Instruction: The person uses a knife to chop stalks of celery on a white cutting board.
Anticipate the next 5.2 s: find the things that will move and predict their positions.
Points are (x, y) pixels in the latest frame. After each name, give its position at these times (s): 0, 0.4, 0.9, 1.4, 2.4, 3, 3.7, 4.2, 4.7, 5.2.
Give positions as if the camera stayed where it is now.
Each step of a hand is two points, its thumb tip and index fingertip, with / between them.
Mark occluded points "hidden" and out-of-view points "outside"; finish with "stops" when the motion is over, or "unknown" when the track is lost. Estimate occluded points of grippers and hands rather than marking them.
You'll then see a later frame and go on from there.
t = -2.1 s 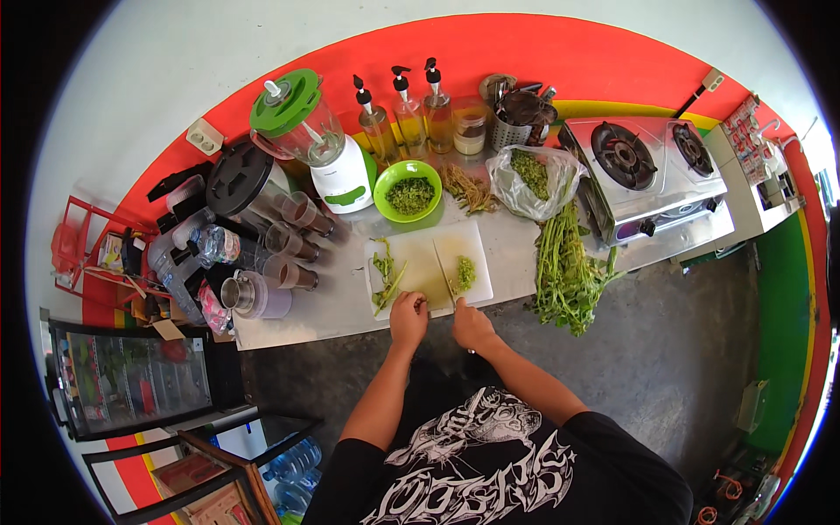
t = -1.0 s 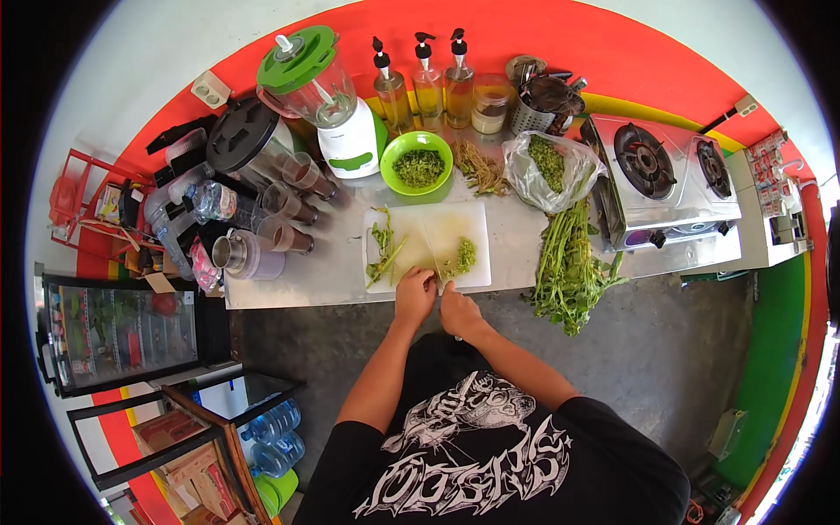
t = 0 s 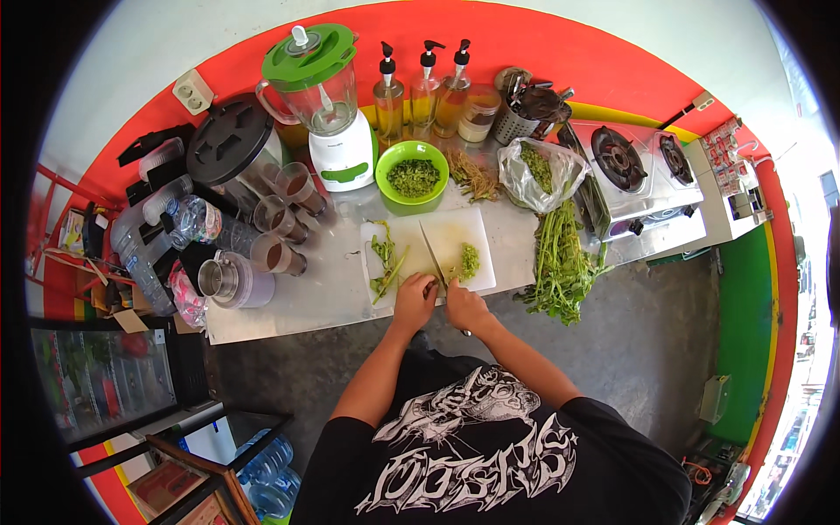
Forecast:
left hand: (436, 288)/(434, 283) (435, 288)/(433, 281) (432, 284)/(431, 277) (431, 282)/(430, 279) (430, 286)/(430, 282) (429, 287)/(429, 283) (428, 288)/(428, 285) (428, 289)/(429, 286) (422, 289)/(421, 286) (417, 289)/(416, 287)
right hand: (452, 304)/(458, 293) (450, 309)/(454, 297) (446, 303)/(451, 291) (446, 306)/(451, 297) (447, 314)/(451, 301) (444, 313)/(450, 300) (443, 311)/(449, 298) (440, 318)/(447, 302) (436, 310)/(441, 298) (458, 302)/(464, 291)

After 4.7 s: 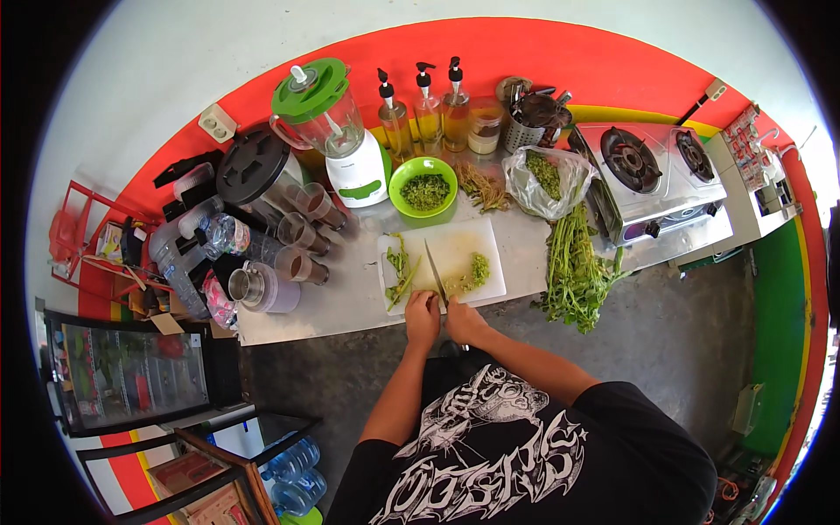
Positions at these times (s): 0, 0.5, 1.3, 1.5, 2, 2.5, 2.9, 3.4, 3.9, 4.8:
kitchen knife: (436, 274) (459, 267) (463, 268) (466, 269) (454, 272) (453, 274) (451, 270) (448, 273) stops
celery stalk: (404, 285) (404, 285) (399, 276) (419, 287) (445, 287) stops
left hand: (436, 298)/(435, 296) (431, 298)/(430, 297) (410, 291)/(408, 285) (427, 299)/(428, 292) (442, 293)/(448, 289) (439, 298)/(449, 292) (440, 293)/(449, 288) stops
right hand: (450, 318)/(456, 307) (472, 311)/(479, 300) (483, 309)/(493, 299) (478, 311)/(490, 303) (469, 312)/(476, 305) (468, 311)/(473, 299) (471, 314)/(473, 299) (469, 317)/(470, 299) stops

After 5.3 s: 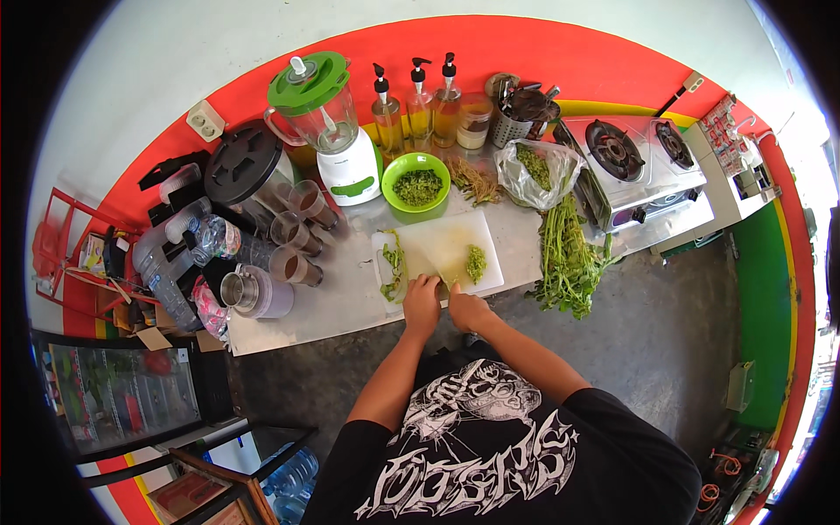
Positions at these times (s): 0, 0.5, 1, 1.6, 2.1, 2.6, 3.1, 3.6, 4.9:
kitchen knife: (437, 273) (437, 273) (457, 261) (447, 267) (447, 273) (444, 264) (444, 270) (440, 265) (436, 277)

